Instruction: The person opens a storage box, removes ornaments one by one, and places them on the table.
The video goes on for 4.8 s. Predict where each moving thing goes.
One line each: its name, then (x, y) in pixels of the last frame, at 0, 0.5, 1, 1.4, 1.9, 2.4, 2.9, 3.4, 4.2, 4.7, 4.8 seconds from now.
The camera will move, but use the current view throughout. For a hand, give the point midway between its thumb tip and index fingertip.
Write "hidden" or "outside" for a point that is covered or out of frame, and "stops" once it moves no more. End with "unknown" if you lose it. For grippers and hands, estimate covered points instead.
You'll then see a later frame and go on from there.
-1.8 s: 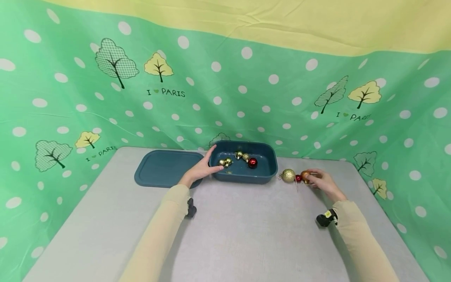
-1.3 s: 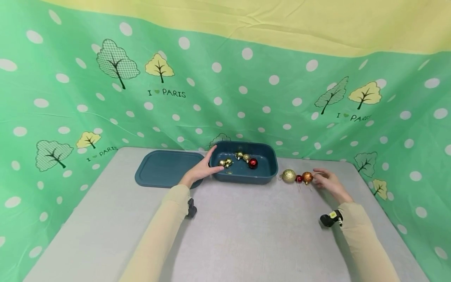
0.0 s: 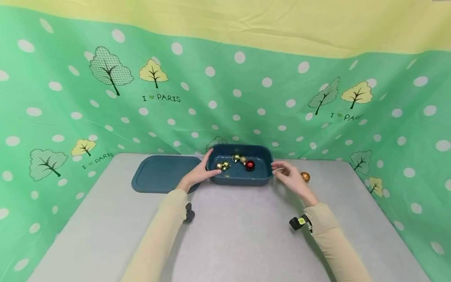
small matte gold ball ornament: hidden hidden hidden hidden hidden hidden (226, 172) (234, 172) (251, 170) (264, 173) (267, 172)
right hand: (272, 168) (251, 167) (231, 168) (222, 171) (220, 175) (221, 176) (222, 172) (230, 170) (249, 170) (261, 172) (265, 172)

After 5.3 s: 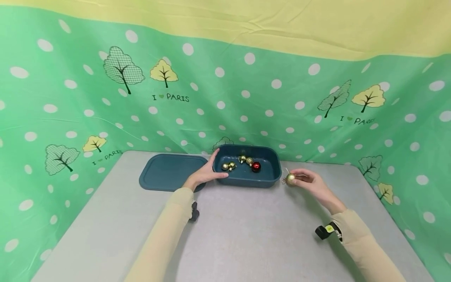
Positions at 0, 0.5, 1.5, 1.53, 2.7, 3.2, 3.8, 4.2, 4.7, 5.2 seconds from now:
small matte gold ball ornament: (290, 179) (304, 181) (317, 190) stops
right hand: (290, 178) (303, 181) (319, 190) (319, 190) (318, 188) (303, 186) (285, 179) (274, 173) (265, 166) (256, 161)

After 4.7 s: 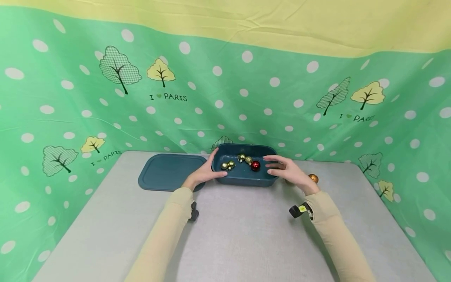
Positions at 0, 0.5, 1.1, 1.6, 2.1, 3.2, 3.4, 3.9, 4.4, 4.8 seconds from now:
large shiny red ball ornament: (255, 165) (255, 165) (254, 165) (250, 166) (249, 168) (250, 163) (252, 165) (263, 168) (278, 170) (287, 171)
right hand: (264, 165) (255, 160) (251, 161) (247, 166) (246, 168) (247, 164) (250, 166) (261, 169) (277, 169) (286, 171)

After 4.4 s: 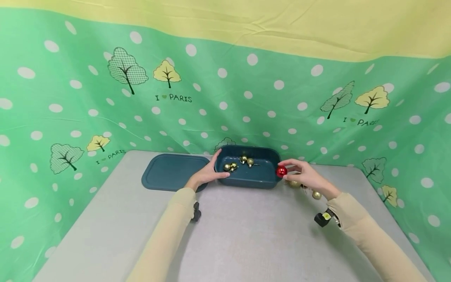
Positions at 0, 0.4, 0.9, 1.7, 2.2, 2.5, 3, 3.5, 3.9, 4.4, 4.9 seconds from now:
large shiny red ball ornament: (281, 172) (290, 173) (304, 174) (310, 187) (310, 190) stops
right hand: (280, 171) (289, 173) (304, 174) (309, 188) (310, 192) (310, 191) (306, 188) (296, 182) (281, 178) (257, 174) (242, 168)

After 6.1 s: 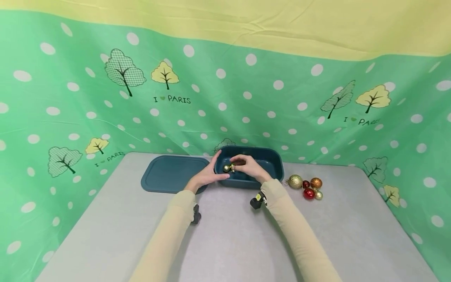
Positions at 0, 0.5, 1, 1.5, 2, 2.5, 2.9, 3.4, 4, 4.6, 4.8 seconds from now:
small shiny gold ball ornament: (233, 167) (233, 167) (233, 170) (233, 172) hidden hidden hidden (229, 173) (249, 171) (267, 173) (271, 175)
right hand: (229, 165) (229, 167) (229, 171) (231, 171) (227, 175) (225, 178) (220, 179) (224, 173) (244, 171) (264, 173) (268, 176)

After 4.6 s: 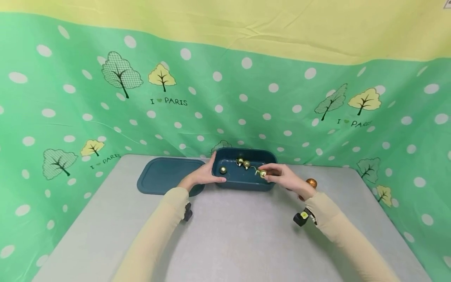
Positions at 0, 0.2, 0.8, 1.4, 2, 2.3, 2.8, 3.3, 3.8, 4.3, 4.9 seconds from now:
small shiny gold ball ornament: (263, 174) (267, 176) (290, 180) (313, 184) (322, 193) stops
right hand: (260, 174) (264, 177) (288, 179) (313, 185) (322, 193) (320, 194) (325, 193) (319, 188) (294, 186) (277, 176) (260, 169)

